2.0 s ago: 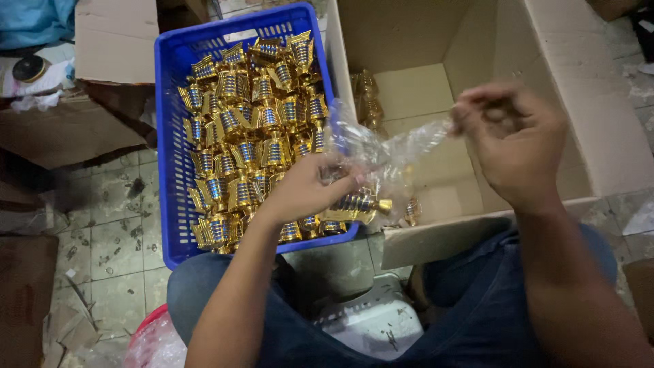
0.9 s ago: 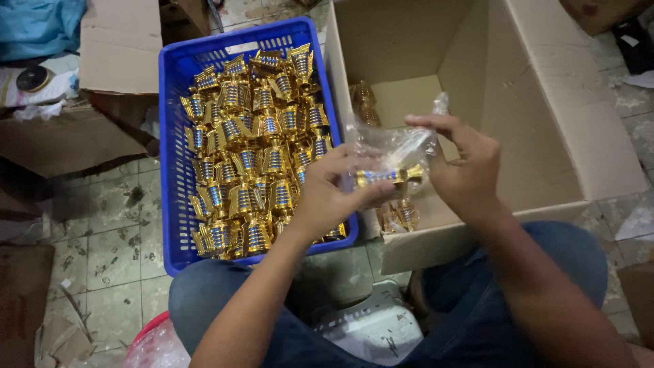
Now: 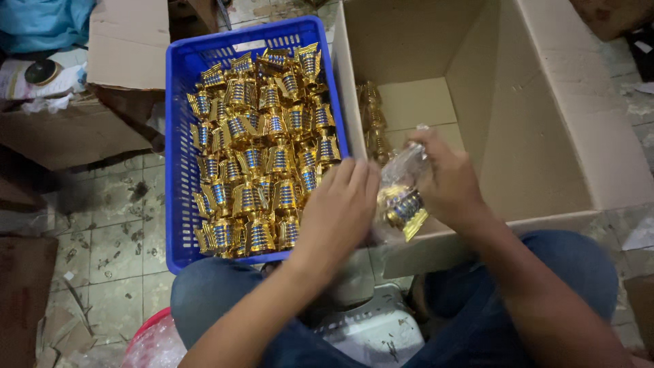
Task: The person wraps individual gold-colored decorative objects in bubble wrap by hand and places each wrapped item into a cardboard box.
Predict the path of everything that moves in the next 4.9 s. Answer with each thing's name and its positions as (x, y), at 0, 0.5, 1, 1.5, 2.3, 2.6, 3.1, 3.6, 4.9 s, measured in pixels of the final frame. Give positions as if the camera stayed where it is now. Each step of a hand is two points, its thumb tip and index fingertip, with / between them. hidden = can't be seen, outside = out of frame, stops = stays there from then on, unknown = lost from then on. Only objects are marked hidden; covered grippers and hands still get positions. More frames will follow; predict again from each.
gold trophy cup in clear plastic: (403, 206) (377, 168) (338, 144) (388, 177) (377, 194) (379, 192) (379, 201) (359, 189) (361, 186)
left hand: (369, 186)/(370, 166) (351, 158)/(377, 143) (348, 147)/(364, 129) (401, 202)/(402, 205) (366, 167)/(365, 188) (372, 176)/(367, 196) (369, 172)/(364, 194) (363, 173)/(356, 174) (358, 172)/(359, 167)
right hand: (416, 160)/(406, 146) (398, 165)/(390, 156) (380, 187)/(381, 200) (400, 182)/(401, 197) (381, 175)/(376, 146) (387, 174)/(375, 152) (387, 180)/(382, 142) (372, 168)/(364, 163) (381, 171)/(361, 160)

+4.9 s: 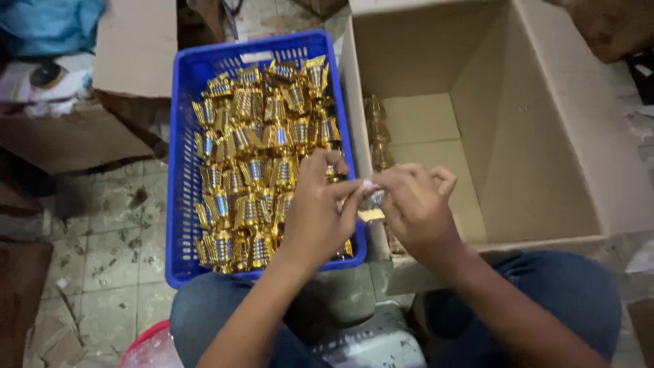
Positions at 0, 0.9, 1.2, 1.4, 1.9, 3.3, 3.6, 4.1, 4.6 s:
gold trophy cup in clear plastic: (370, 204) (375, 216) (382, 218) (387, 214) (372, 165) (369, 198) (413, 151) (425, 120) (402, 151)
left hand: (367, 191)/(368, 185) (372, 186)/(378, 199) (382, 204)/(383, 200) (377, 199)/(378, 197) (388, 192)/(372, 188) (357, 175)/(351, 184) (367, 164)/(374, 166) (345, 182)/(341, 159) (338, 208)/(331, 183)
right hand: (389, 189)/(370, 179) (388, 204)/(386, 194) (387, 203)/(388, 204) (398, 202)/(406, 199) (409, 179)/(419, 182) (372, 230)/(362, 186) (385, 183)/(407, 140) (415, 125)/(425, 112) (394, 142)/(405, 143)

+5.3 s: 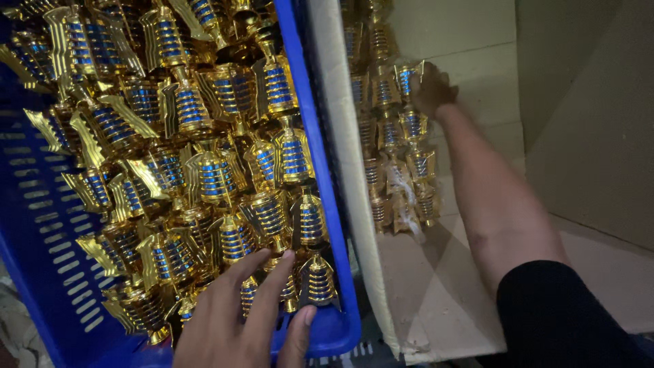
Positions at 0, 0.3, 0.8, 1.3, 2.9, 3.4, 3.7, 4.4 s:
gold trophy cup with blue stripes: hidden hidden hidden hidden (564, 360) outside hidden hidden
clear plastic bag: hidden hidden hidden hidden hidden outside hidden (332, 288)
left hand: (309, 301)/(289, 251) (307, 311)/(284, 257) outside/(338, 355) outside (160, 259)/(160, 253) outside unknown
right hand: (412, 75)/(422, 70) (444, 59)/(441, 66) outside (115, 266)/(84, 231) outside/(591, 307) outside unknown

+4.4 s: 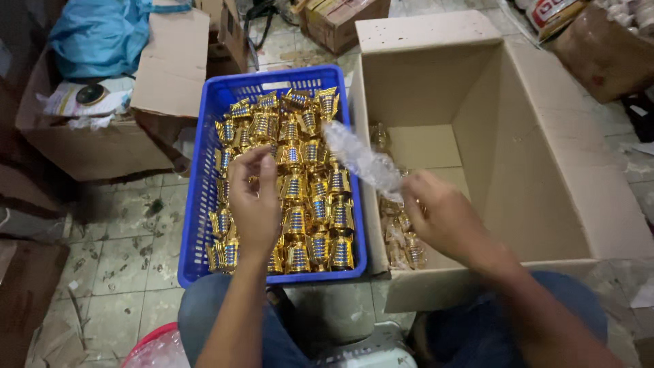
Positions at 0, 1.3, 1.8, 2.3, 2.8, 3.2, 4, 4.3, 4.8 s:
gold trophy cup with blue stripes: hidden (423, 247) (423, 213) (373, 217) (376, 230) (380, 231) (386, 231) (385, 236) (390, 233)
clear plastic bag: (363, 162) (360, 247) (330, 187) (385, 199) (369, 208) (375, 215) (386, 220) (397, 228) (395, 221)
left hand: (267, 158)/(269, 149) (345, 228)/(319, 239) (317, 208)/(320, 175) (364, 239)/(377, 187) (355, 242)/(369, 189) (364, 257)/(380, 203) (324, 198)/(326, 168) (392, 272)/(385, 213) (397, 240)/(380, 221)
right hand: (404, 200)/(398, 194) (394, 256)/(390, 264) (399, 236)/(384, 172) (369, 241)/(367, 221) (365, 238)/(364, 239) (370, 243)/(362, 222) (381, 259)/(389, 233) (380, 264)/(379, 223) (393, 267)/(392, 223)

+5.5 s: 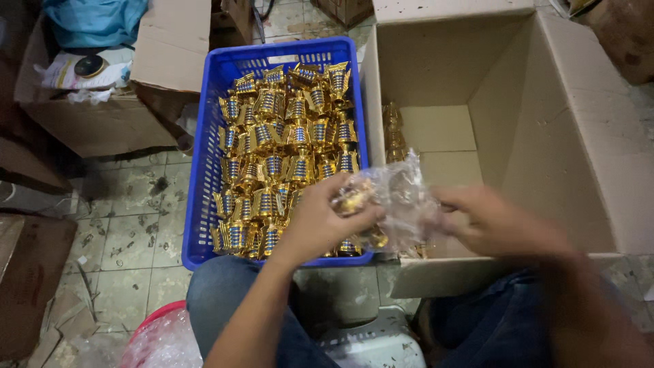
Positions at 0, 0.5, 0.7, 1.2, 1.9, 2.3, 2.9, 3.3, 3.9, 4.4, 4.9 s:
gold trophy cup with blue stripes: (358, 202) (370, 194) (362, 200) (372, 241) (374, 219) (366, 224) (350, 222) (354, 238) (371, 208) (408, 211) (439, 204)
clear plastic bag: (393, 204) (416, 163) (405, 171) (359, 205) (380, 186) (399, 192) (382, 197) (374, 196) (395, 193) (422, 190) (446, 181)
left hand: (382, 213)/(368, 200) (390, 200)/(375, 171) (391, 209)/(369, 173) (298, 167)/(302, 182) (403, 228)/(384, 210) (381, 227)/(379, 219) (362, 231)/(365, 223) (367, 227)/(371, 220) (387, 221)/(379, 189) (417, 239)/(395, 189) (406, 195)/(504, 238)
right hand: (427, 224)/(420, 222) (384, 212)/(398, 199) (392, 209)/(395, 182) (386, 221)/(383, 207) (401, 209)/(407, 197) (465, 155)/(468, 166) (435, 203)/(430, 164) (435, 195)/(420, 163) (471, 178)/(411, 173) (462, 160)/(449, 151) (462, 169)/(470, 147)

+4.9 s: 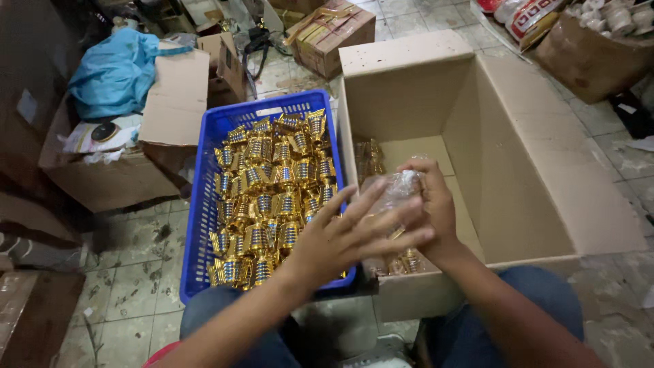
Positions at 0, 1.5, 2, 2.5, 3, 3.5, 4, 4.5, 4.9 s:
gold trophy cup with blue stripes: (393, 220) (329, 216) (345, 216) (339, 221) (332, 268) (338, 248) (333, 257) (336, 230) (334, 235)
clear plastic bag: (396, 199) (333, 212) (348, 215) (343, 224) (334, 256) (336, 236) (336, 241) (337, 212) (336, 222)
left hand: (363, 213)/(432, 237) (315, 185)/(338, 178) (366, 228)/(360, 243) (345, 239)/(347, 255) (333, 244)/(338, 254) (336, 235)/(345, 242) (338, 243)/(339, 256) (334, 213)/(330, 211) (338, 223)/(337, 232)
right hand: (408, 189)/(411, 170) (351, 224)/(361, 228) (362, 220)/(356, 232) (361, 234)/(343, 212) (341, 245)/(341, 243) (348, 231)/(342, 229) (346, 235)/(345, 238) (343, 221)/(345, 216) (348, 219)/(338, 214)

